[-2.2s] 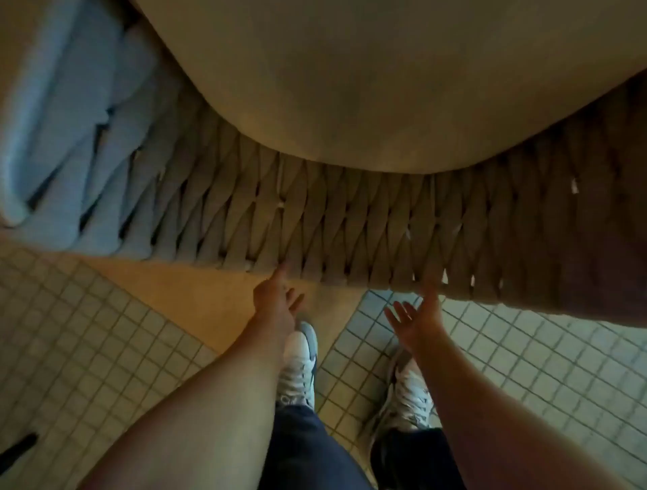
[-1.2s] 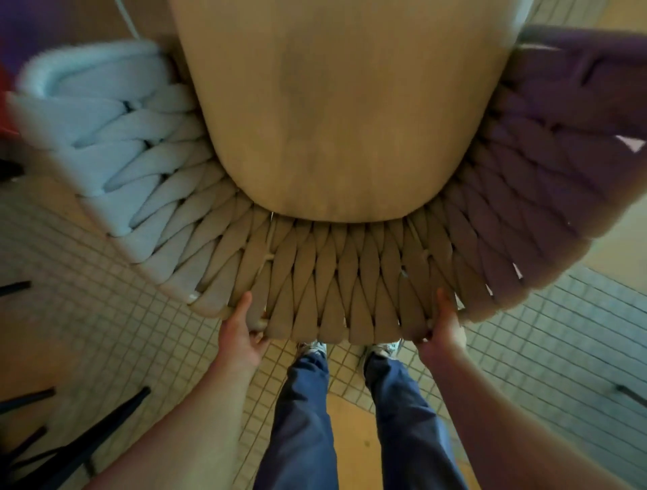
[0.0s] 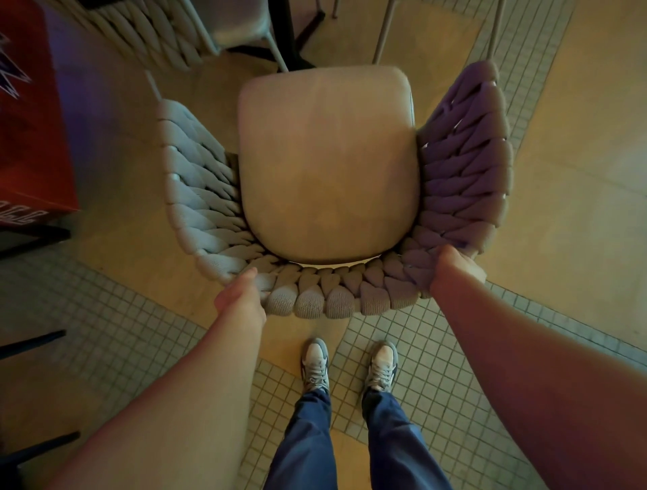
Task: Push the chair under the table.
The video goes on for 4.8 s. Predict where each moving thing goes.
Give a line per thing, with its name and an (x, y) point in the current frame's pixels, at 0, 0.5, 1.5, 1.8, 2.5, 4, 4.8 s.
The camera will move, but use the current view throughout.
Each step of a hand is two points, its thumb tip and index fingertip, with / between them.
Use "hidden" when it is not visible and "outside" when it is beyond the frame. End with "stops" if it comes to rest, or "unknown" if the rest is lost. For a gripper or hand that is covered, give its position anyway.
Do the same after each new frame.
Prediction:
woven chair with seat cushion: (332, 202) (330, 190) (342, 191) (345, 188) (353, 190) (348, 182) (344, 188)
left hand: (256, 264)/(249, 282) (237, 228)/(210, 250) (208, 148)/(183, 108) (216, 149)/(189, 110) (219, 121)/(204, 135) (212, 94)/(202, 111) (208, 97)/(196, 115)
right hand: (437, 248)/(431, 244) (443, 213)/(475, 215) (482, 113)/(484, 67) (488, 103)/(487, 57) (475, 50)/(496, 52) (462, 13)/(480, 17) (468, 24)/(485, 22)

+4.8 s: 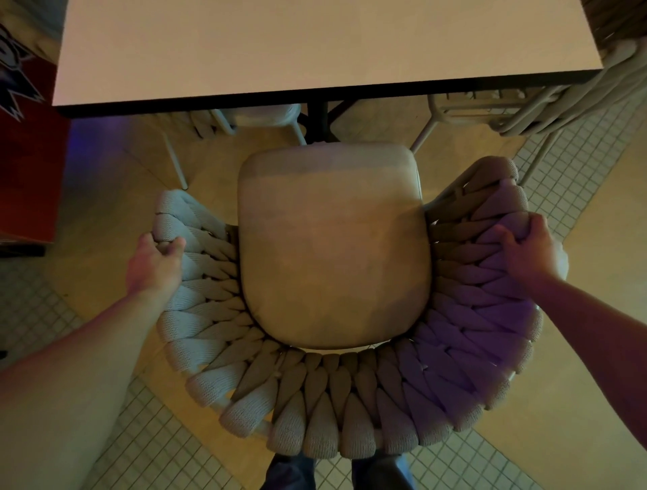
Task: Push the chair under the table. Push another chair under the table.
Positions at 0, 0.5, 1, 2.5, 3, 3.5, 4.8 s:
woven chair with seat cushion: (336, 291) (335, 291) (582, 81) stops
woven chair with bare slatted seat: (521, 101) (521, 101) (521, 101) (521, 101) (521, 101) (548, 48) (550, 49)
left hand: (180, 237)/(165, 247) (191, 238)/(150, 227) (362, 280)/(345, 263) outside outside outside/(643, 43) outside
right hand: (501, 227)/(522, 226) (501, 236)/(533, 226) (526, 351)/(528, 332) outside outside outside outside

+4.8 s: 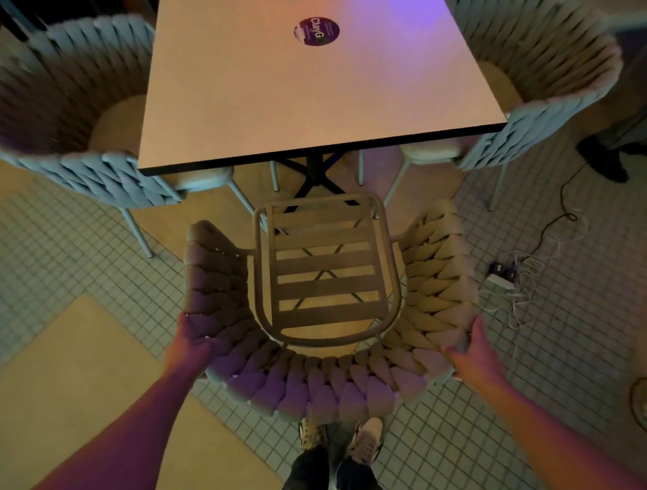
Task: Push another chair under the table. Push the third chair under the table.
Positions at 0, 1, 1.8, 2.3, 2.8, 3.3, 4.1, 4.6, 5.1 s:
woven chair with bare slatted seat: (326, 298) (342, 285) (350, 281) (349, 282) (348, 283) (359, 278) outside stops
left hand: (220, 343)/(200, 318) (249, 332)/(214, 301) (258, 324)/(228, 293) (250, 326)/(226, 295) (249, 331)/(235, 308) (257, 316)/(246, 305) (560, 130)/(528, 134) (580, 83)/(551, 95) (525, 57)/(511, 71)
right hand: (443, 345)/(480, 313) (463, 329)/(491, 298) (472, 320)/(504, 289) (468, 324)/(503, 291) (472, 323)/(503, 290) (482, 303)/(495, 293) outside/(642, 152) (642, 63)/(636, 75) outside

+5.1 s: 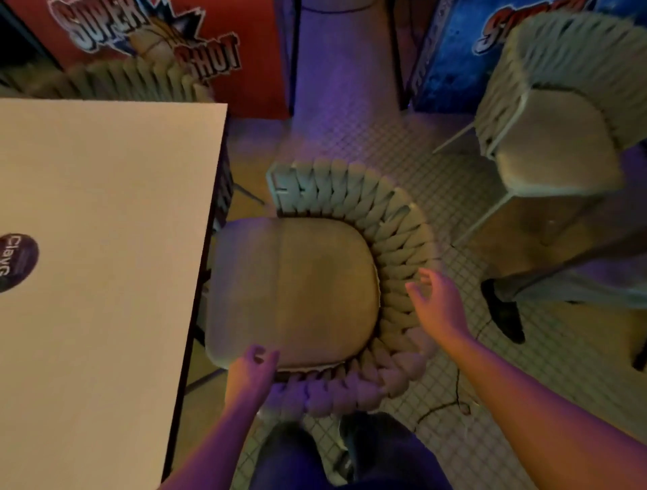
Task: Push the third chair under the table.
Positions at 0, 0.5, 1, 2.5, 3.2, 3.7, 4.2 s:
woven chair with seat cushion: (318, 293) (318, 293) (318, 293) (354, 282) (339, 284) (334, 281) (333, 283)
left hand: (278, 351)/(269, 354) (280, 317)/(275, 323) (282, 331)/(270, 343) (350, 390)/(329, 423) (316, 392)/(295, 420) (311, 387)/(290, 415) (307, 391)/(284, 419)
right hand: (409, 283)/(420, 273) (362, 206)/(366, 196) (324, 172)/(318, 159) (369, 179)/(344, 158) (362, 182)/(337, 160) (353, 179)/(328, 156) (352, 181)/(328, 158)

